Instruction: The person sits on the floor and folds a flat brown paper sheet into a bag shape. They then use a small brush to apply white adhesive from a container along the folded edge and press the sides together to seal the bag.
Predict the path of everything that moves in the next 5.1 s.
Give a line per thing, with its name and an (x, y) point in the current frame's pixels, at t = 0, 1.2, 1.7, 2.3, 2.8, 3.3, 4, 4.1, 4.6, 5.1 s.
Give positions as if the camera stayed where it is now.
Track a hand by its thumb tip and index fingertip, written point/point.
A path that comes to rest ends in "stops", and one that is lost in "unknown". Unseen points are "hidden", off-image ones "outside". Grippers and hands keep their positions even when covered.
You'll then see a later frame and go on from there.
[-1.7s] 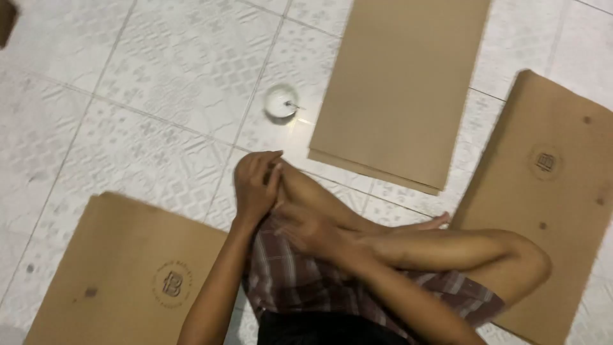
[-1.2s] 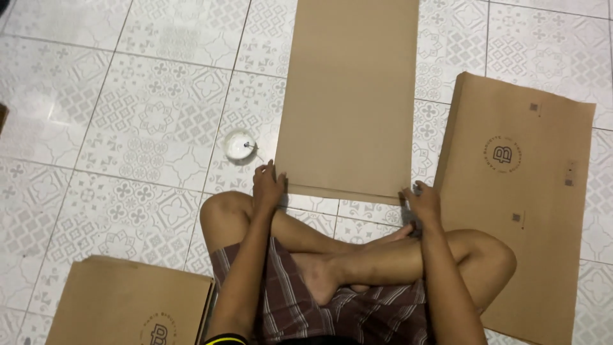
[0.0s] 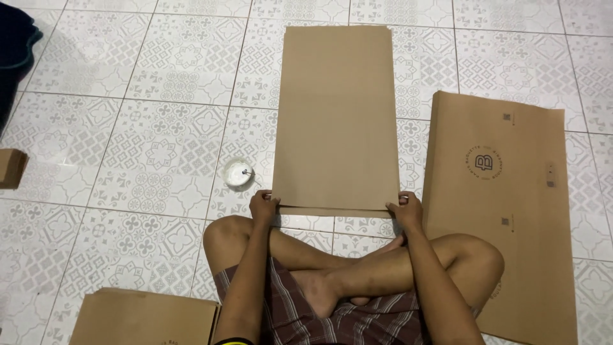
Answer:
brown paper sheet with printed logo: (337, 115) (326, 117) (314, 171) (333, 184) (338, 164) (356, 142) (351, 220) (340, 225) (339, 246) (334, 230)
left hand: (278, 198)/(271, 193) (267, 200)/(268, 192) (240, 271)/(252, 266) (278, 181)/(267, 175) (263, 167)/(262, 150) (256, 128)/(253, 112) (263, 163)/(262, 156) (256, 162)/(252, 151) (226, 175)/(252, 166) (257, 194)/(259, 189)
right hand: (387, 204)/(399, 195) (400, 207)/(402, 196) (438, 280)/(422, 272) (392, 194)/(404, 187) (418, 188)/(424, 174) (462, 142)/(463, 139) (450, 170)/(443, 168) (443, 173)/(444, 167) (473, 194)/(451, 176) (406, 210)/(415, 167)

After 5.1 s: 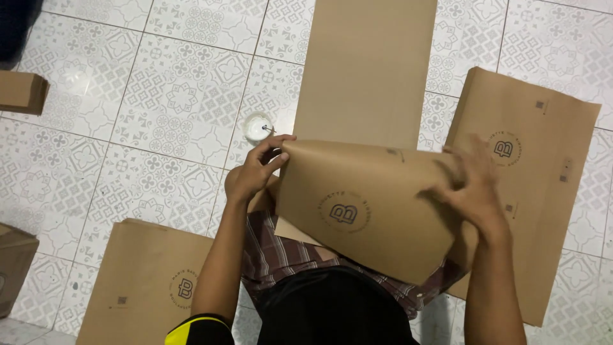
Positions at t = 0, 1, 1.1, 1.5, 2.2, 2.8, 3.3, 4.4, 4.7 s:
left hand: (287, 155)/(289, 151) (331, 184)/(330, 154) (346, 185)/(350, 160) (345, 175)/(348, 160) (370, 181)/(374, 176) (359, 181)/(358, 172) (321, 178)/(318, 160) (283, 155)/(277, 149) (324, 162)/(323, 152)
right hand: (426, 189)/(443, 149) (378, 182)/(364, 159) (376, 183)/(363, 162) (395, 184)/(389, 166) (392, 191)/(386, 173) (374, 189)/(371, 168) (340, 178)/(335, 162) (330, 173)/(331, 154) (346, 172)/(347, 160)

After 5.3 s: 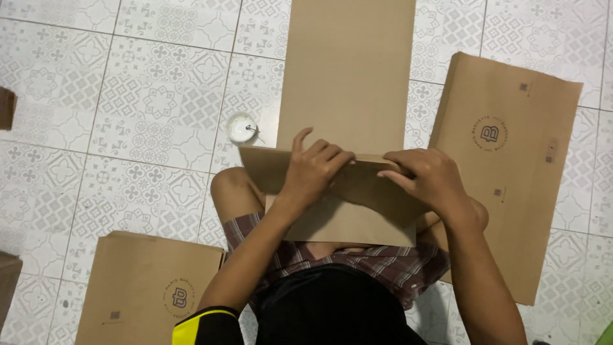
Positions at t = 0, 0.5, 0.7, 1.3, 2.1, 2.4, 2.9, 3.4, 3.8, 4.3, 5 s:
brown paper sheet with printed logo: (352, 192) (353, 190) (352, 187) (352, 183) (348, 189) (352, 188) (343, 186) (324, 181) (323, 186) (336, 179) (329, 185)
left hand: (347, 160)/(351, 157) (384, 167)/(385, 164) (396, 174)/(394, 163) (406, 170)/(406, 166) (337, 162)/(339, 159) (344, 165)/(344, 161) (273, 157)/(270, 157) (234, 138)/(237, 135) (241, 141)/(244, 141) (254, 154)/(255, 155) (225, 139)/(229, 140)
right hand: (383, 174)/(385, 157) (403, 184)/(405, 164) (415, 184)/(417, 170) (427, 178)/(437, 165) (422, 170)/(424, 166) (390, 168)/(386, 163) (382, 168)/(384, 159) (347, 153)/(345, 151) (311, 155)/(302, 152) (259, 160)/(255, 158) (368, 160)/(358, 155)

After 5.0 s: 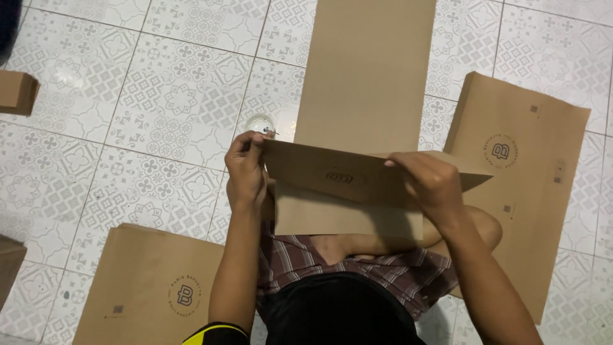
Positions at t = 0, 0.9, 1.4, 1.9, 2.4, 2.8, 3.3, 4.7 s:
brown paper sheet with printed logo: (359, 186) (366, 166) (359, 158) (359, 149) (359, 154) (364, 162) (373, 163) (371, 166)
left hand: (260, 134)/(262, 136) (272, 101)/(271, 103) (303, 90)/(300, 89) (284, 171)/(295, 158) (289, 166)/(300, 162) (284, 155)/(285, 164) (291, 166)/(276, 141) (303, 184)/(307, 174)
right hand: (398, 164)/(390, 158) (511, 149)/(483, 136) (429, 168)/(423, 160) (426, 211)/(411, 203) (420, 198)/(417, 194) (457, 179)/(451, 182) (444, 181)/(460, 173) (327, 200)/(330, 169)

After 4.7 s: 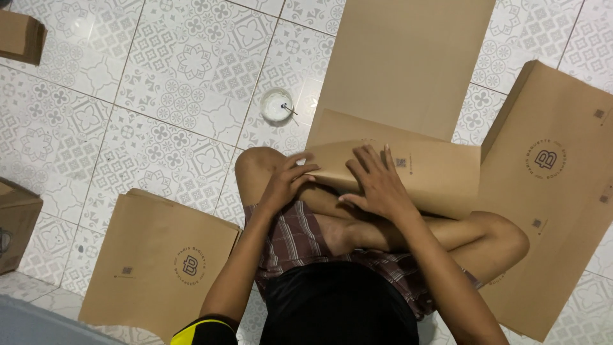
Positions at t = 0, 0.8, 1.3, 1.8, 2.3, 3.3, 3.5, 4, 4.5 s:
brown paper sheet with printed logo: (393, 168) (390, 160) (398, 163) (406, 163) (397, 161) (397, 159) (398, 157) (404, 159) (409, 160)
left hand: (314, 178)/(320, 167) (327, 177)/(329, 170) (323, 176)/(331, 169) (327, 171)/(336, 168) (355, 191)/(358, 171) (405, 195)/(409, 194) (405, 197)/(411, 193) (430, 203)/(436, 198) (440, 208)/(438, 208)
right hand: (339, 198)/(346, 165) (404, 170)/(416, 149) (463, 196)/(491, 170) (447, 201)/(474, 173) (397, 202)/(393, 180) (423, 211)/(428, 196) (444, 214)/(448, 200) (459, 211)/(463, 205) (467, 215)/(473, 210)

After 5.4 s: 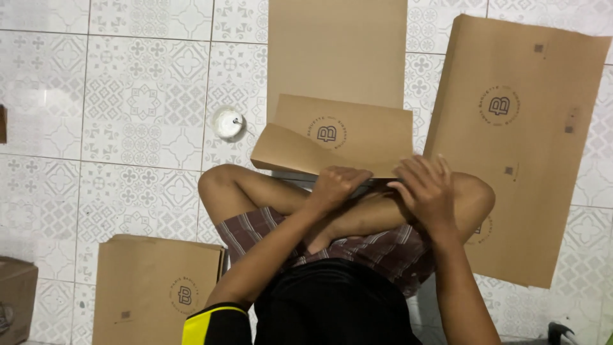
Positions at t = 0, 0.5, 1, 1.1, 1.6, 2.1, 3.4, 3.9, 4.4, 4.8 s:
brown paper sheet with printed logo: (339, 139) (344, 142) (346, 135) (340, 129) (324, 105) (332, 98) (332, 95) (333, 96) (329, 102) (327, 105)
left hand: (365, 180)/(370, 176) (335, 176)/(340, 173) (271, 168)/(279, 167) (264, 168)/(272, 164) (259, 145)/(271, 137) (309, 168)/(313, 149) (270, 155)/(262, 144) (269, 139)/(264, 137) (271, 149)/(268, 139) (271, 156)/(272, 150)
right hand: (390, 182)/(396, 170) (373, 179)/(373, 172) (378, 171)/(370, 170) (373, 171)/(367, 169) (395, 146)/(385, 136) (351, 167)/(343, 142) (390, 151)/(400, 151) (387, 138)/(395, 142) (385, 156)/(387, 143) (386, 156)/(389, 144)

